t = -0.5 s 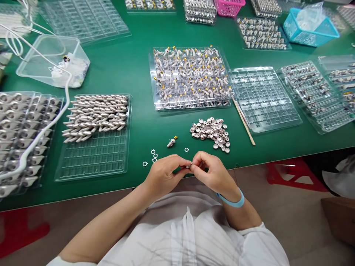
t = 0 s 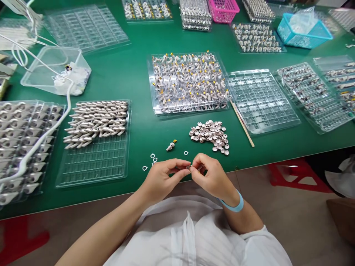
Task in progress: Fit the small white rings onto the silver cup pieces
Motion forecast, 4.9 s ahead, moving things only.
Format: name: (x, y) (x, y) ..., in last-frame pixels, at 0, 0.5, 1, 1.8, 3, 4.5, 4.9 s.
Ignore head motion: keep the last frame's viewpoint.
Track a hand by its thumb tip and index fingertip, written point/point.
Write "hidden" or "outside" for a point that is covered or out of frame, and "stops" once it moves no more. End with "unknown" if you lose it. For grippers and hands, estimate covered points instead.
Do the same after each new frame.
right hand: (191, 169)/(195, 172) (194, 171)/(194, 167) (195, 170)/(190, 162) (197, 170)/(194, 160) (201, 169)/(197, 165) (196, 169)/(195, 171) (195, 170)/(197, 172)

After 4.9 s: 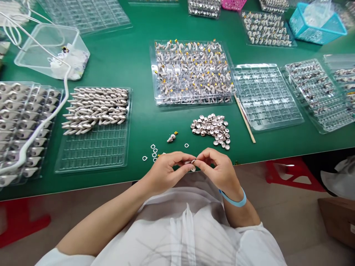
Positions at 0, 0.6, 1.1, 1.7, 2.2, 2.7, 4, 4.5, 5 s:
silver earbud-shaped piece with round cap: (192, 165) (188, 161) (187, 153) (191, 160) (192, 162) (190, 162) (188, 162) (191, 161) (191, 161)
left hand: (193, 165)/(197, 161) (189, 157)/(192, 157) (189, 151)/(191, 151) (192, 158)/(194, 159) (192, 162)/(197, 162) (190, 165)/(195, 165) (192, 162)/(186, 170) (192, 162)/(188, 165) (186, 163)/(194, 161)
right hand: (196, 162)/(198, 164) (194, 164)/(193, 159) (188, 168)/(193, 161) (196, 166)/(192, 163) (196, 162)/(191, 161) (193, 162)/(191, 161) (191, 168)/(187, 157) (194, 165)/(190, 159) (193, 164)/(188, 158)

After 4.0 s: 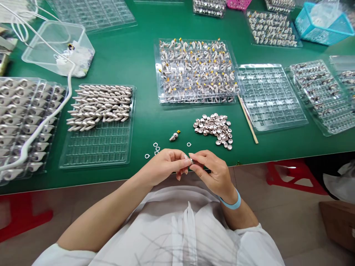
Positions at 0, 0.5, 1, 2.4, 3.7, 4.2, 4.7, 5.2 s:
left hand: (194, 161)/(188, 169) (195, 161)/(190, 164) (189, 162)/(197, 160) (186, 166)/(197, 163) stops

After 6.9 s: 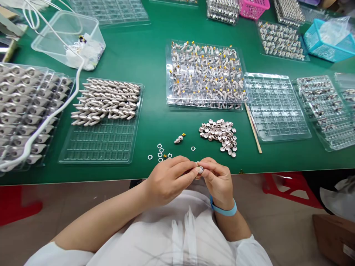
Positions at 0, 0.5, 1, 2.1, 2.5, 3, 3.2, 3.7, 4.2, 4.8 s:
silver earbud-shaped piece with round cap: (200, 170) (198, 170) (198, 170) (198, 171) (197, 169) (197, 167) (197, 167) (198, 164) (198, 162) (197, 166)
left hand: (193, 175)/(200, 173) (191, 175)/(200, 172) (190, 173)/(198, 173) (190, 174)/(199, 174) (189, 172)/(197, 173) (190, 170)/(197, 172) (192, 169)/(197, 170) (193, 167)/(203, 163) (193, 166)/(203, 161) (190, 170)/(199, 169)
right hand: (202, 172)/(200, 164) (200, 172)/(198, 165) (201, 174)/(199, 165) (201, 175)/(199, 166) (200, 175)/(199, 166) (199, 173)/(198, 163) (200, 173)/(196, 163) (200, 169)/(198, 159) (199, 168)/(195, 157) (198, 172)/(194, 159)

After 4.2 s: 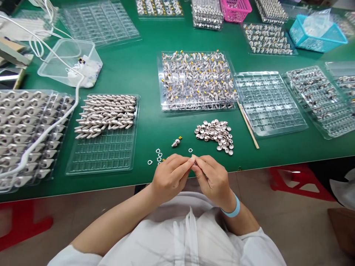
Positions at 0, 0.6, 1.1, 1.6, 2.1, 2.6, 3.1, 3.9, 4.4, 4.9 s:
silver earbud-shaped piece with round cap: (194, 163) (194, 166) (194, 168) (193, 167) (194, 164) (195, 169) (194, 174) stops
left hand: (190, 166)/(198, 161) (187, 171)/(196, 169) (187, 172)/(195, 172) (187, 170)/(194, 172) (190, 167)/(195, 167) (194, 173)/(194, 172) (196, 178)/(189, 177) (192, 174)/(192, 182) stops
right hand: (196, 168)/(190, 157) (196, 172)/(190, 160) (195, 174)/(189, 166) (194, 172)/(188, 166) (197, 170)/(191, 161) (199, 174)/(193, 161) (198, 178)/(189, 167) stops

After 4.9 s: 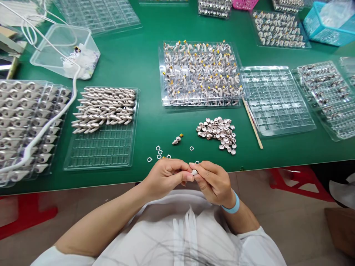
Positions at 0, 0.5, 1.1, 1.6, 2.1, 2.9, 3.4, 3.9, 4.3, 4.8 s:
silver earbud-shaped piece with round cap: (194, 172) (194, 176) (193, 177) (191, 168) (119, 140) (99, 126) hidden hidden hidden hidden
silver earbud-shaped piece with yellow tab: (177, 140) (177, 140) (177, 140) (177, 140) (177, 140) (177, 140) (177, 140) (178, 138) (194, 160) (195, 166)
left hand: (193, 175)/(193, 179) (192, 177)/(192, 184) (192, 178)/(192, 185) (190, 172)/(191, 174) (119, 144)/(124, 143) (98, 127)/(100, 134) (124, 131)/(120, 132) (176, 140)/(175, 142) (190, 161)/(194, 161) (197, 162)/(199, 166)
right hand: (198, 178)/(190, 165) (198, 182)/(192, 168) (197, 183)/(192, 169) (197, 173)/(188, 164) (188, 168)/(179, 152) (204, 163)/(196, 154) (205, 161)/(198, 154) (200, 164)/(192, 156) (198, 164)/(192, 151) (203, 169)/(195, 167)

